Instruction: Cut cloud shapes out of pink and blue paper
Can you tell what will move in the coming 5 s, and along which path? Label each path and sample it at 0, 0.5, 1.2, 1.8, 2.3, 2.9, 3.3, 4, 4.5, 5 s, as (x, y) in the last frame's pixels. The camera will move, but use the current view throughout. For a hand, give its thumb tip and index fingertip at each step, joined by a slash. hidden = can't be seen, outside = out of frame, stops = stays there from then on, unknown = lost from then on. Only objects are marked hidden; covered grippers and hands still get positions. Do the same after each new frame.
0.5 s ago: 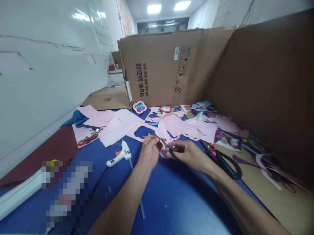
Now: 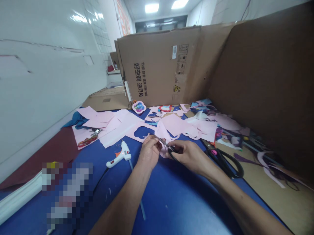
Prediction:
right hand: (168, 154)/(165, 152) (169, 153)/(167, 153) (167, 154)/(167, 155) stops

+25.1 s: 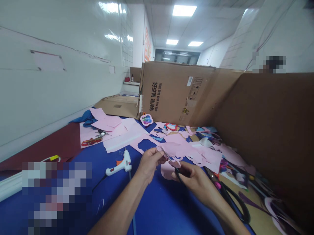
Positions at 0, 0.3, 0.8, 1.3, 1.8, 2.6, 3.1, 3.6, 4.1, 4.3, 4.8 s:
small black-handled scissors: (176, 170) (176, 170) (177, 172) (177, 173) (177, 172) (177, 172) (177, 173) (177, 173) (183, 175) (200, 185) (186, 176)
pink paper piece: (170, 152) (170, 153) (171, 155) (170, 156) (171, 155) (171, 156) (171, 158) (169, 154) (162, 148) (159, 146) (165, 152)
left hand: (167, 152)/(165, 155) (167, 153)/(165, 156) (166, 155)/(165, 157) (164, 157)/(164, 160) (166, 155)/(164, 158) (166, 156)/(164, 159) (166, 158)/(165, 160) (164, 153)/(162, 156) (156, 147)/(153, 149) (154, 146)/(151, 148) (161, 151)/(155, 151)
right hand: (172, 174)/(169, 171) (172, 174)/(168, 171) (174, 176)/(170, 174) (173, 177)/(171, 177) (173, 177)/(168, 172) (173, 177)/(168, 172) (173, 178)/(168, 174) (174, 178)/(169, 173) (182, 186)/(180, 182) (201, 196)/(195, 187) (183, 185)/(178, 181)

